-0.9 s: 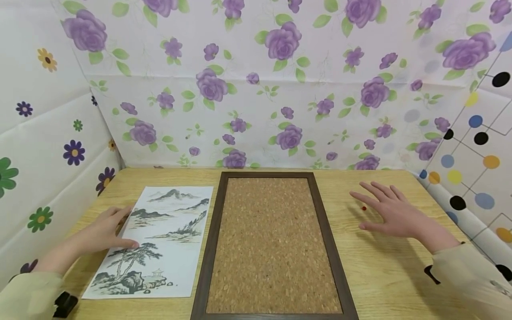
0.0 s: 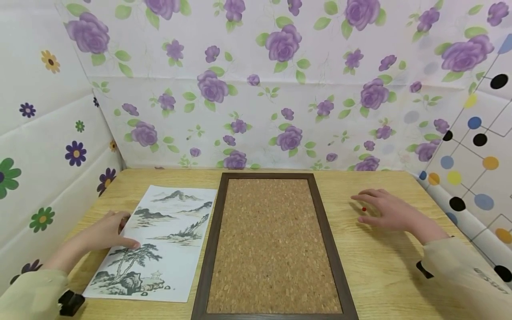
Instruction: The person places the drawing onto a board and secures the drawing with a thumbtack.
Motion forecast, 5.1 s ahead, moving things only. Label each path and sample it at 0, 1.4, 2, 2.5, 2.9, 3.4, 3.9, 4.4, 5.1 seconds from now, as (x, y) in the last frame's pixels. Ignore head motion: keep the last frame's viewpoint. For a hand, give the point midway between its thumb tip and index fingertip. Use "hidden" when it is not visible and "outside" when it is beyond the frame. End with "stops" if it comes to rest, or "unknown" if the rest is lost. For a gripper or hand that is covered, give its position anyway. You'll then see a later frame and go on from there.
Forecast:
landscape drawing on white paper: (158, 238) (159, 239) (157, 236) (157, 236) (158, 238) (158, 236) (152, 223) (148, 206) (149, 179)
left hand: (139, 229) (133, 224) (129, 224) (129, 225) (129, 226) (129, 222) (119, 208) (112, 193) (109, 172)
right hand: (348, 206) (356, 210) stops

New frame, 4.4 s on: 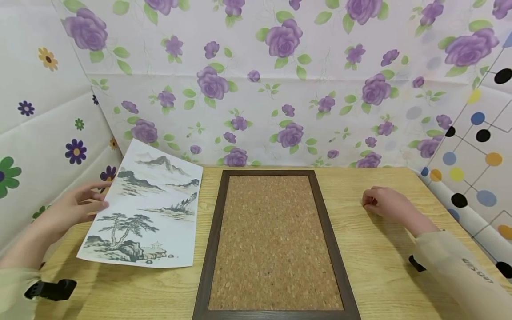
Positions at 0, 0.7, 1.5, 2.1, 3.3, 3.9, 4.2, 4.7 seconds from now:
landscape drawing on white paper: (149, 204) (149, 178) (202, 191) (215, 204) (245, 225) (260, 226) (263, 227) (268, 226)
left hand: (112, 191) (109, 170) (165, 178) (179, 191) (208, 207) (221, 210) (224, 210) (229, 210)

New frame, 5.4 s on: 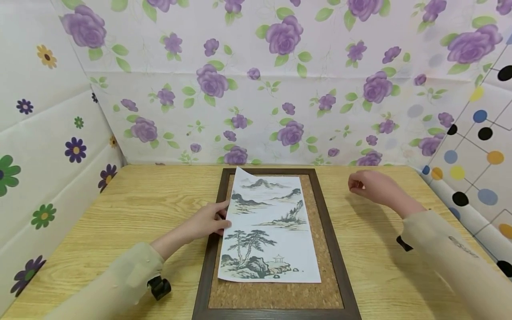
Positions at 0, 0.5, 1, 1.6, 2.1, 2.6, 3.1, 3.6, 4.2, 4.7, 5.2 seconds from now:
red thumbtack: (350, 188) (330, 186) (320, 182) (313, 181) (300, 177) (286, 170) (275, 169) (270, 173) stops
right hand: (346, 191) (326, 187) (317, 184) (311, 182) (298, 179) (284, 172) (272, 172) (268, 176) stops

